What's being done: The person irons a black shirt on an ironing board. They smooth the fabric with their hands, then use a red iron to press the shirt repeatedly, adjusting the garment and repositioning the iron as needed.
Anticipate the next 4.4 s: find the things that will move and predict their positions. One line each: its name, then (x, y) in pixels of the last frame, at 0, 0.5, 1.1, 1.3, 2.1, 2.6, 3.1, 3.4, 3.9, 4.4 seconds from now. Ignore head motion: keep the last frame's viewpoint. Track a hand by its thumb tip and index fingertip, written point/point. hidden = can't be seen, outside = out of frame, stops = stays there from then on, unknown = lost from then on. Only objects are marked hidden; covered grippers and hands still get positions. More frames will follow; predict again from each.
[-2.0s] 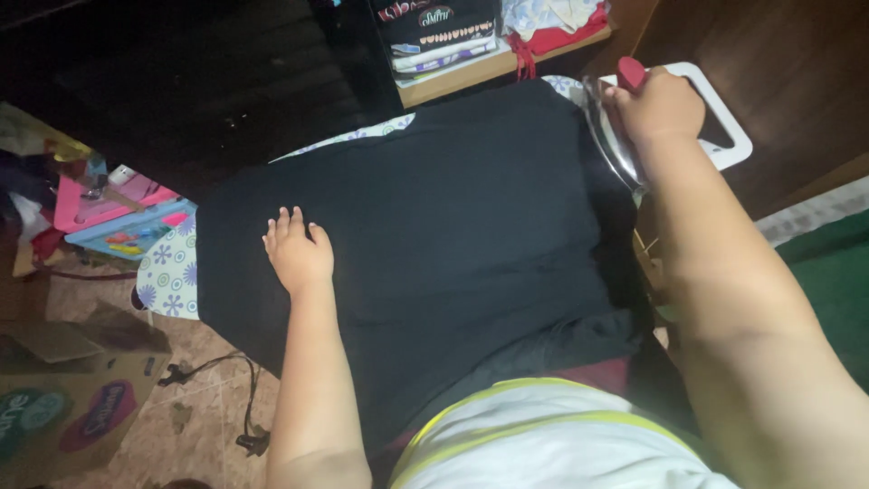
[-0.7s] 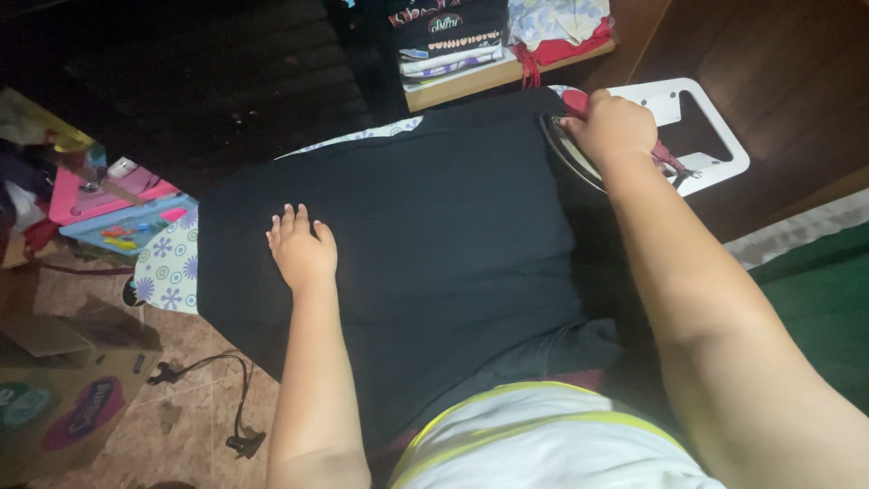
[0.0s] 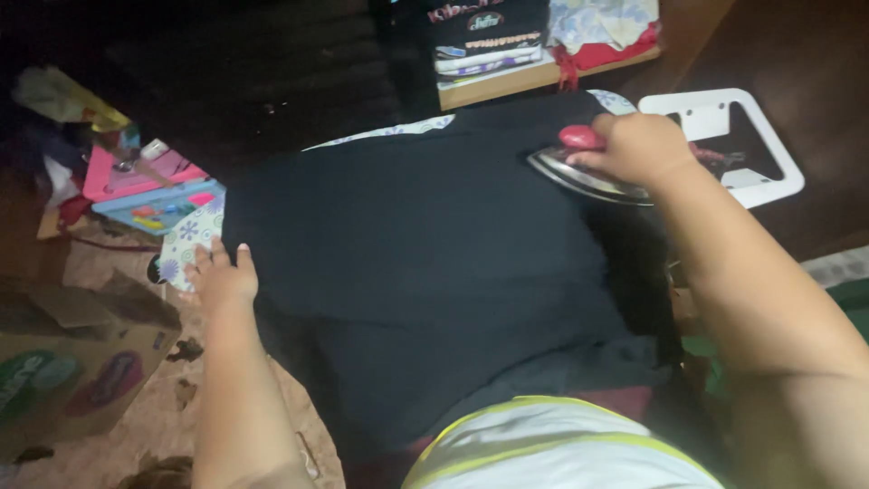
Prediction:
red clothes iron: (614, 163) (547, 170) (540, 164) (533, 171) (537, 154) (532, 159) (529, 162) (525, 168) (523, 170) (531, 168)
left hand: (243, 243)/(218, 239) (243, 248)/(219, 240) (245, 249)/(221, 242) (245, 249)/(220, 242) (243, 250)/(220, 240) (246, 249)/(220, 241) (246, 249)/(222, 242) (246, 249)/(221, 242) (248, 250)/(222, 242) (219, 303)/(209, 304)
right hand: (573, 161)/(603, 145) (509, 157)/(540, 148) (503, 152)/(534, 139) (501, 174)/(528, 151) (500, 142)/(533, 130) (500, 153)/(528, 136) (497, 158)/(526, 138) (494, 169)/(522, 145) (492, 173)/(518, 147) (498, 168)/(525, 148)

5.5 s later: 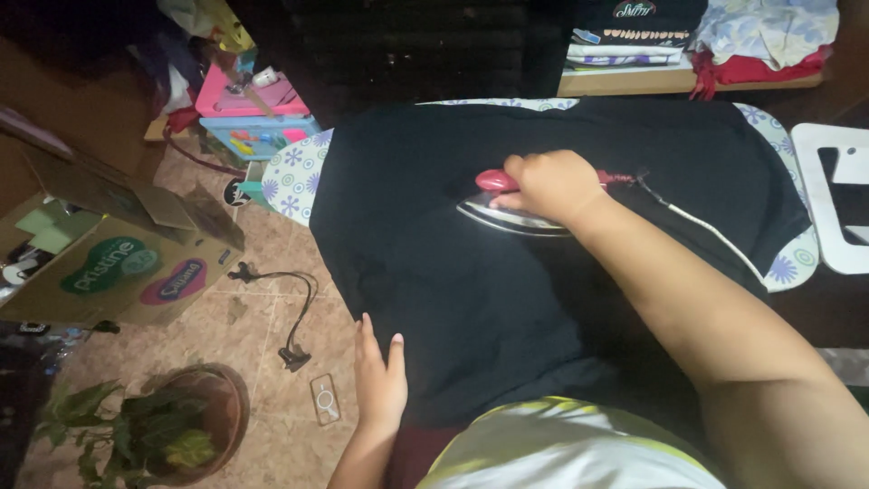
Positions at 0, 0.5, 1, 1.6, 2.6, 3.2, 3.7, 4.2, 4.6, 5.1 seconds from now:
red clothes iron: (527, 201) (524, 170) (538, 205) (459, 207) (551, 184) (444, 201) (441, 153) (417, 194) (416, 141) (399, 158)
right hand: (492, 207)/(521, 179) (485, 158)/(522, 148) (506, 216)/(528, 190) (421, 213)/(449, 186) (515, 191)/(545, 162) (412, 213)/(433, 183) (406, 145)/(434, 126) (391, 209)/(404, 181) (385, 131)/(411, 114) (371, 167)/(389, 139)

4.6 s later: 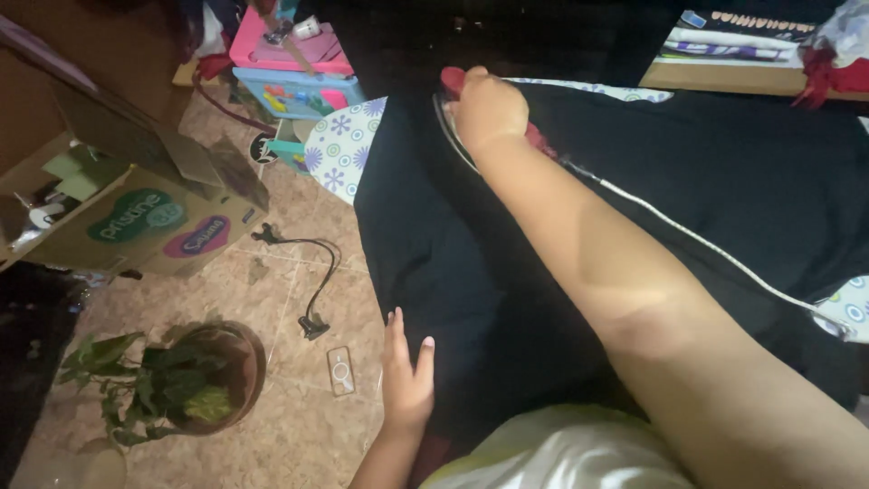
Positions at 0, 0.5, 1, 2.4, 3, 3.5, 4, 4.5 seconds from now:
red clothes iron: (478, 126) (458, 144) (458, 151) (760, 198) outside outside outside outside
left hand: (426, 342)/(398, 310) (422, 343)/(395, 311) (422, 341)/(394, 310) (414, 334)/(388, 307) (410, 332)/(383, 305) (418, 333)/(388, 308) (434, 309)/(405, 269) (577, 148)/(593, 112)
right hand: (445, 111)/(477, 95) (426, 152)/(449, 121) (422, 158)/(447, 131) (724, 156)/(771, 155) outside outside outside (832, 100)/(845, 124)

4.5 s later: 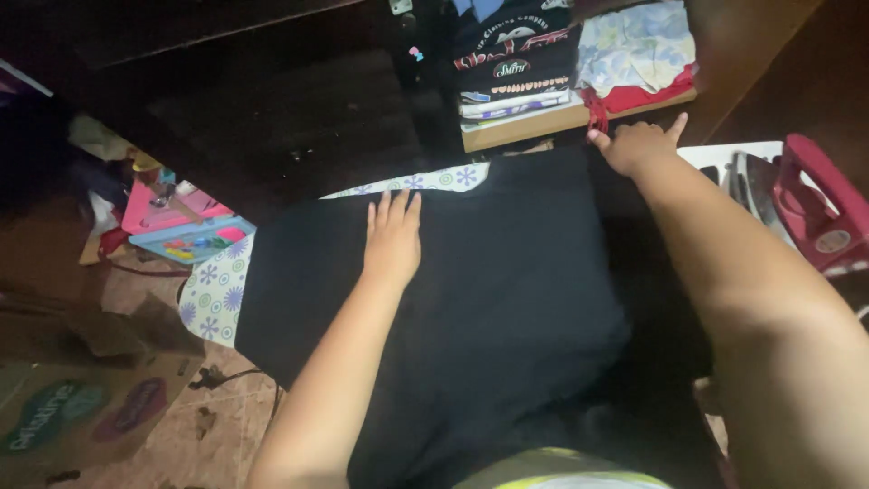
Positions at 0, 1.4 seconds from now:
left hand: (415, 229)/(417, 198) (228, 202)/(229, 192)
right hand: (595, 131)/(620, 141) (657, 41)/(655, 26)

